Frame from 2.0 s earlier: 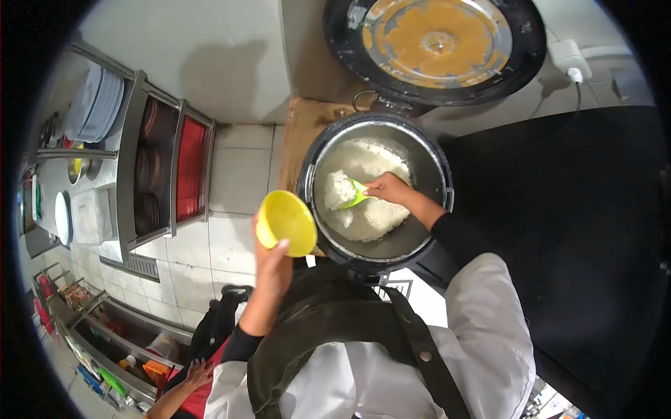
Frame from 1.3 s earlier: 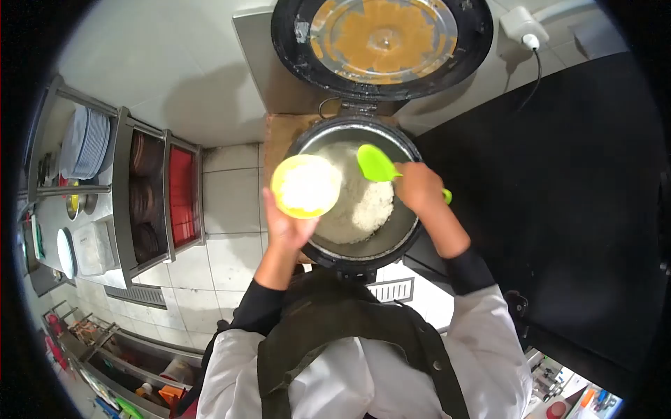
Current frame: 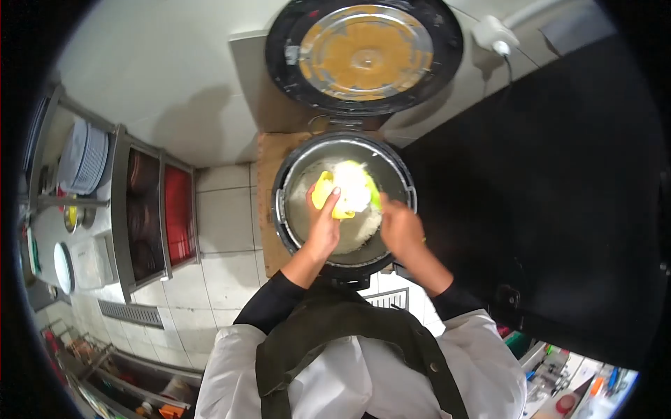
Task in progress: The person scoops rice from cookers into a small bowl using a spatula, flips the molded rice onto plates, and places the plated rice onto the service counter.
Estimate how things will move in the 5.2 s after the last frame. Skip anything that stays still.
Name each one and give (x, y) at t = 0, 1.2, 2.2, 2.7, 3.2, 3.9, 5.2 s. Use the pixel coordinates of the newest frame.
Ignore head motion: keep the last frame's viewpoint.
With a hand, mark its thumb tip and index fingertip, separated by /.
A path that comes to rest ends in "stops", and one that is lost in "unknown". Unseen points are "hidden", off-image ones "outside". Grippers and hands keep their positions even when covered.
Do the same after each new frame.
small yellow bowl: (331, 196) (341, 203) (337, 211) (345, 205) (346, 214) (346, 221) (51, 300)
green rice spatula: (377, 202) (355, 220) (379, 192) (367, 216) (355, 209) (377, 202) (44, 284)
left hand: (333, 192)/(320, 183) (328, 180)/(345, 178) (318, 191)/(345, 193) (332, 183)/(353, 187) (333, 191)/(353, 192) (329, 196)/(351, 200) (63, 333)/(66, 329)
right hand: (386, 214)/(381, 195) (359, 213)/(354, 234) (372, 188)/(373, 204) (365, 207)/(363, 231) (358, 201)/(359, 220) (380, 197)/(388, 217) (50, 296)/(50, 293)

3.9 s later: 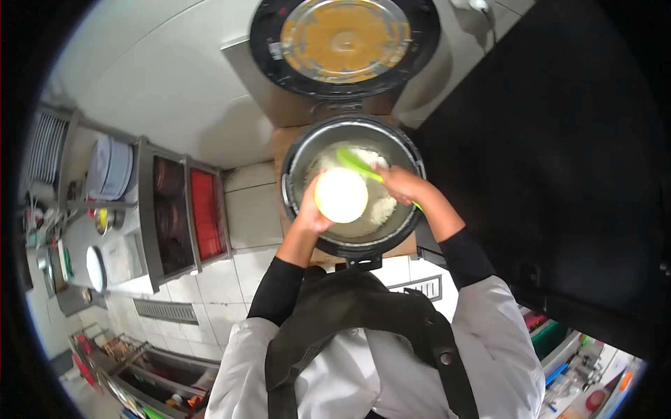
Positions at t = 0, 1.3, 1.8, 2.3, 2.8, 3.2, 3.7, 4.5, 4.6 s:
small yellow bowl: (341, 195) (82, 295) (66, 261) (65, 255) (68, 317) (105, 391) (113, 405) (97, 372) (95, 360)
green rice spatula: (375, 176) (75, 281) (60, 253) (60, 252) (58, 308) (96, 385) (105, 402) (92, 364) (94, 354)
white round plate: (95, 268) (95, 268) (95, 266) (91, 267) (99, 385) outside outside hidden hidden
left hand: (322, 172)/(345, 174) (92, 324)/(96, 320) (85, 283)/(83, 285) (77, 282)/(77, 276) (104, 393)/(105, 393) outside outside (93, 373)/(96, 365) (87, 359)/(96, 354)
right hand: (376, 170)/(390, 192) (81, 292)/(81, 289) (68, 265)/(65, 257) (65, 259)/(63, 250) (66, 315)/(64, 310) (101, 389)/(99, 385) (109, 406)/(108, 400) (97, 372)/(96, 367) (96, 362)/(98, 356)

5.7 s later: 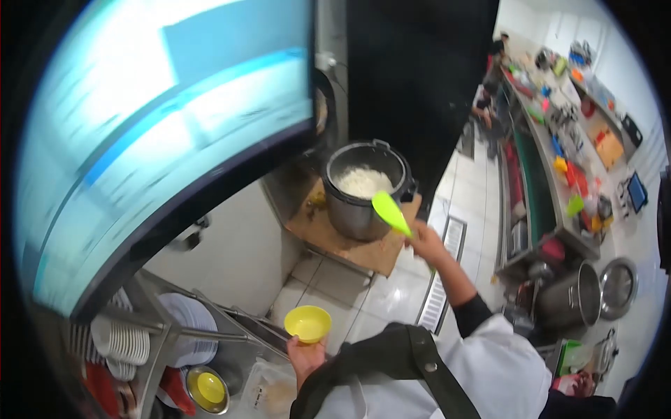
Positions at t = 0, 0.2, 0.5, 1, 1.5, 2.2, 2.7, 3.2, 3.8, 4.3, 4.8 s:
small yellow bowl: (308, 324) (313, 292) (348, 221) (340, 212) (331, 207) (335, 190) (359, 153) (339, 163) (330, 170) (329, 167) (342, 163)
green rice spatula: (405, 230) (418, 164) (380, 160) (365, 176) (362, 181) (364, 184) (372, 151) (366, 177) (362, 188) (360, 198) (368, 151)
left hand: (295, 336)/(301, 321) (304, 301)/(308, 287) (344, 227)/(343, 224) (338, 213)/(336, 216) (330, 207)/(326, 211) (337, 191)/(329, 195) (351, 151)/(353, 151) (323, 164)/(332, 158) (313, 173)/(320, 168) (313, 170)/(319, 165) (332, 162)/(335, 163)
right hand: (405, 238)/(406, 232) (415, 170)/(415, 160) (381, 159)/(381, 160) (367, 175)/(366, 176) (363, 178)/(363, 179) (367, 186)/(363, 185) (384, 155)/(372, 148) (370, 175)/(370, 177) (363, 187)/(364, 187) (360, 198)/(359, 199) (370, 150)/(368, 152)

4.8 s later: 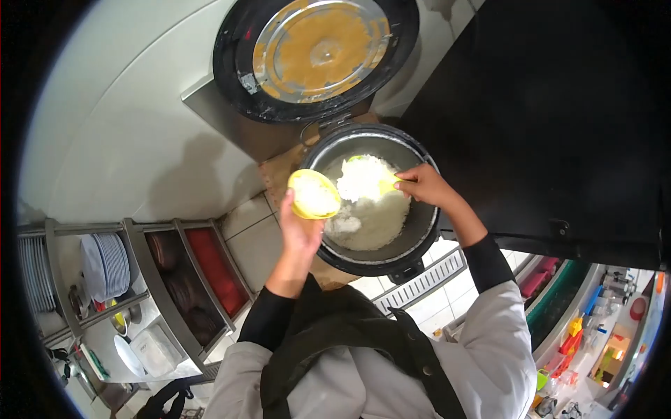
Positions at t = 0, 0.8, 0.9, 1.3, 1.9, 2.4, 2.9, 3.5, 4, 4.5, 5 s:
small yellow bowl: (313, 195) (361, 206) (363, 205) (367, 207) (359, 212) (358, 212) (358, 215) (350, 237) (195, 400) (129, 388) (101, 371)
green rice spatula: (394, 182) (428, 206) (405, 220) (377, 223) (397, 204) (377, 219) (376, 224) (397, 214) (188, 385) (117, 377) (98, 368)
left hand: (290, 190)/(308, 179) (326, 184)/(363, 181) (332, 186)/(366, 183) (354, 185)/(369, 184) (338, 194)/(363, 193) (339, 189)/(362, 189) (337, 194)/(362, 190) (330, 217)/(354, 216) (179, 396)/(185, 395) outside (138, 377)/(138, 378)
right hand: (397, 187)/(393, 180) (426, 211)/(419, 218) (409, 217)/(403, 237) (385, 216)/(378, 237) (395, 196)/(394, 218) (382, 219)/(380, 238) (384, 220)/(384, 236) (395, 207)/(402, 219) (193, 390)/(197, 390) (128, 386)/(125, 380) (105, 374)/(99, 367)

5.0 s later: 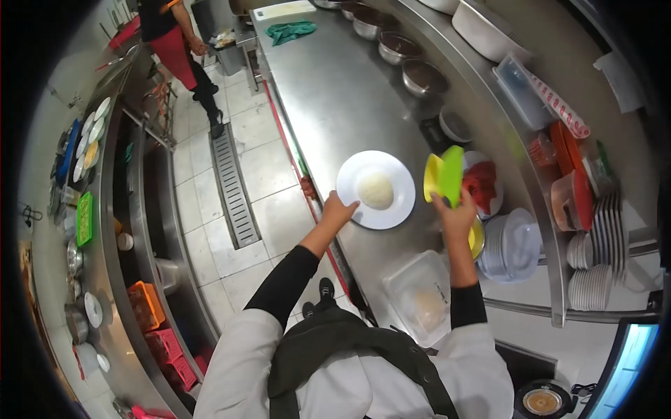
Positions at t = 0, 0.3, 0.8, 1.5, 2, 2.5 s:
small yellow bowl: (434, 178) (433, 190) (140, 214) (67, 241) (66, 251) (73, 259)
green rice spatula: (452, 186) (471, 211) (152, 203) (65, 227) (63, 238) (69, 245)
white round plate: (375, 190) (352, 194) (47, 294) hidden hidden hidden
left hand: (348, 205)/(337, 194) (324, 211)/(319, 195) (62, 305)/(59, 305) unknown
right hand: (435, 197)/(449, 186) (441, 212)/(455, 203) (147, 219)/(150, 207) (67, 240)/(68, 233) (65, 250)/(67, 242) (72, 259)/(72, 244)

